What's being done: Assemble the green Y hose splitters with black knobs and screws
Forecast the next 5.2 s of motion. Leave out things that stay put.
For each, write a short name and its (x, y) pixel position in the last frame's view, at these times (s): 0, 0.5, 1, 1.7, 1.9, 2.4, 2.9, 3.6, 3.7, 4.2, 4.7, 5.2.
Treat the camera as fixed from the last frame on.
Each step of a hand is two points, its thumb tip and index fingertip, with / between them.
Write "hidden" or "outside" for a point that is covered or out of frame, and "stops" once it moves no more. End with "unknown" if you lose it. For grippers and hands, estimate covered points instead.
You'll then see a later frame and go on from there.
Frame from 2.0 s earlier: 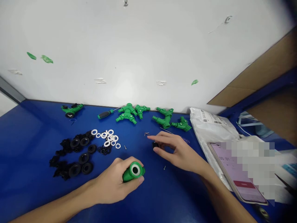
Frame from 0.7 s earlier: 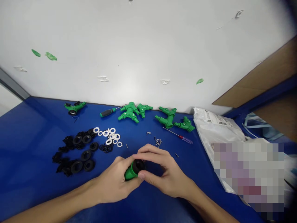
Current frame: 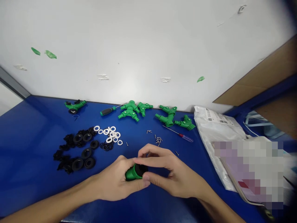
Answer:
green Y hose splitter: (133, 173) (135, 170) (134, 169) (132, 172) (133, 174) (131, 171) (132, 174) (136, 182) (135, 181) (131, 171) (131, 171) (131, 168)
black threaded adapter ring: (141, 169) (142, 166) (141, 165) (141, 169) (142, 172) (140, 169) (141, 172) (144, 180) (143, 179) (138, 168) (137, 167) (136, 164)
white washer: (120, 142) (120, 142) (120, 142) (120, 142) (120, 142) (120, 142) (120, 142) (119, 141) (119, 141) (137, 163) stops
left hand: (149, 181)/(148, 180) (148, 177)/(139, 180) (148, 176)/(146, 173) (147, 179)/(148, 174) (147, 184)/(146, 177) (146, 179)/(145, 176) (144, 185)/(141, 185) (146, 195)/(138, 192) (146, 193)/(135, 190) (143, 177)/(137, 177) (143, 178)/(134, 179) (139, 176)/(129, 173)
right hand: (143, 176)/(129, 165) (146, 174)/(134, 152) (145, 168)/(137, 156) (141, 177)/(132, 165) (140, 184)/(135, 165) (142, 178)/(131, 164) (141, 182)/(134, 169) (120, 143)/(119, 146) (121, 141)/(120, 144) (141, 168)/(137, 170) (142, 172)/(135, 169) (140, 172)/(137, 166)

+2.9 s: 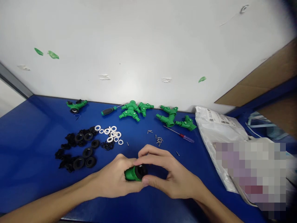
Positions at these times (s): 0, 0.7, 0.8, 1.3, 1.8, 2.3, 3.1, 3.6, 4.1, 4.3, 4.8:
green Y hose splitter: (132, 173) (136, 181) (135, 181) (132, 170) (131, 170) (131, 167) (131, 169) (130, 167) (130, 167) (129, 167) (133, 160)
black threaded adapter ring: (141, 172) (144, 179) (143, 179) (138, 167) (138, 166) (136, 163) (137, 165) (136, 163) (137, 164) (136, 164) (125, 145)
white washer: (121, 142) (120, 141) (119, 140) (137, 162) (136, 164) (137, 162) (137, 164) (136, 163) (137, 163) (135, 163) hidden
left hand: (144, 184)/(141, 184) (146, 195)/(138, 191) (146, 192)/(135, 189) (144, 177)/(137, 177) (143, 178)/(134, 178) (139, 176)/(130, 172) (136, 173)/(130, 174) (136, 170)/(135, 170) (137, 170)/(135, 170) (135, 169)/(134, 170) (134, 143)/(133, 145)
right hand: (141, 181)/(134, 168) (120, 143)/(120, 145) (121, 141)/(121, 143) (141, 167)/(138, 170) (142, 172)/(135, 168) (140, 171)/(137, 165) (140, 172)/(137, 170) (140, 172)/(137, 164) (140, 171)/(137, 166) (139, 172)/(136, 169) (141, 182)/(139, 149)

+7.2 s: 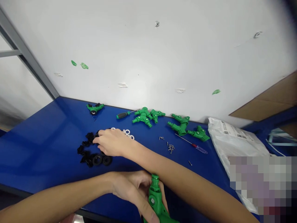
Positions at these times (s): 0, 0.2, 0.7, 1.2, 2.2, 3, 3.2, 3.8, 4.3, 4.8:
green Y hose splitter: (158, 204) (158, 205) (157, 170) (152, 159) (154, 167) (153, 164) (151, 163) (150, 162) (155, 164) (152, 164)
black threaded adapter ring: hidden hidden (154, 183) (156, 172) (155, 180) (156, 178) (156, 177) (154, 175) (151, 175) hidden
black valve knob: hidden hidden (150, 129) (156, 156) (156, 161) (154, 160) (154, 160) (155, 158) (151, 156) (148, 161)
left hand: outside/(164, 215) outside/(164, 216) (166, 172)/(157, 165) (161, 160)/(158, 154) (165, 167)/(160, 166) (165, 168)/(160, 161) (164, 167)/(160, 159) (160, 164)/(157, 156) (160, 163)/(152, 148) (160, 170)/(151, 149)
right hand: (100, 144)/(95, 144) (101, 144)/(99, 146) (150, 131)/(142, 126) (159, 158)/(158, 156) (161, 160)/(155, 164) (158, 159)/(154, 161) (158, 161)/(154, 163) (155, 158)/(153, 157) (172, 144)/(169, 145) (177, 151)/(174, 152)

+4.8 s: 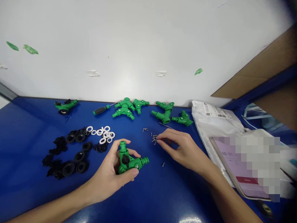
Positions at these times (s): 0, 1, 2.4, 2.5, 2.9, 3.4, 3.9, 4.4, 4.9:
green Y hose splitter: (130, 162) (128, 162) (130, 161) (130, 161) (130, 164) (131, 163) (132, 165) (133, 168) (131, 164)
black threaded adapter ring: hidden hidden hidden hidden (132, 180) (134, 179) (135, 182) (135, 186) (134, 181)
black valve knob: (125, 160) (131, 160) (136, 158) (135, 159) (135, 161) (138, 158) (138, 158) (140, 159) (138, 158)
small silver screw: (156, 140) (137, 164) hidden hidden hidden hidden hidden hidden hidden
left hand: (138, 168)/(130, 145) (140, 170)/(133, 146) (135, 158)/(130, 146) (135, 159)/(130, 147) (136, 162)/(130, 152) (134, 163)/(132, 149) (137, 163)/(134, 150) stops
right hand: (158, 142)/(156, 143) (138, 166)/(141, 175) (148, 150)/(142, 156) (145, 153)/(138, 159) (139, 163)/(130, 158) (141, 159)/(132, 158) (143, 159)/(135, 158) (144, 160)/(137, 158) (140, 161)/(136, 159)

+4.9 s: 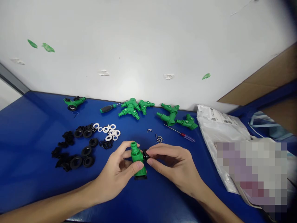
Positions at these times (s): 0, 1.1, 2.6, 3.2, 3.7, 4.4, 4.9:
black threaded adapter ring: (141, 177) (142, 185) (140, 176) (142, 176) (142, 176) (141, 175) (143, 186)
black valve knob: (145, 155) (147, 161) (143, 155) (147, 158) (146, 158) (147, 158) (149, 163)
left hand: (144, 161)/(142, 149) (146, 166)/(143, 155) (144, 160)/(141, 153) (144, 166)/(144, 151) (141, 169)/(148, 150) (142, 169)/(146, 147) (145, 170)/(147, 145)
right hand: (147, 159)/(144, 156) (149, 162)/(146, 161) (152, 151)/(145, 151) (147, 160)/(142, 153) (146, 160)/(144, 161) (149, 163)/(145, 154) (153, 166)/(147, 167)

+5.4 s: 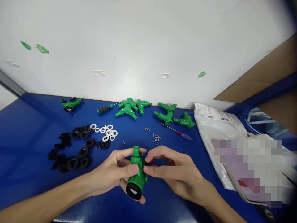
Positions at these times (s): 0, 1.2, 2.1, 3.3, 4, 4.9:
green Y hose splitter: (137, 174) (135, 163) (133, 160) (137, 161) (117, 146) (130, 158)
black threaded adapter ring: (134, 191) (136, 181) (136, 176) (136, 178) (111, 159) (128, 174)
black valve knob: (145, 166) (143, 157) (142, 159) (138, 155) (113, 137) (135, 156)
left hand: (141, 166)/(148, 151) (140, 166)/(142, 145) (139, 171)/(143, 148) (137, 158)/(140, 141) (112, 130)/(117, 133) (135, 152)/(134, 151)
right hand: (155, 170)/(142, 176) (145, 162)/(140, 156) (140, 166)/(143, 165) (148, 148)/(143, 150) (143, 153)/(138, 157) (144, 160)/(141, 162)

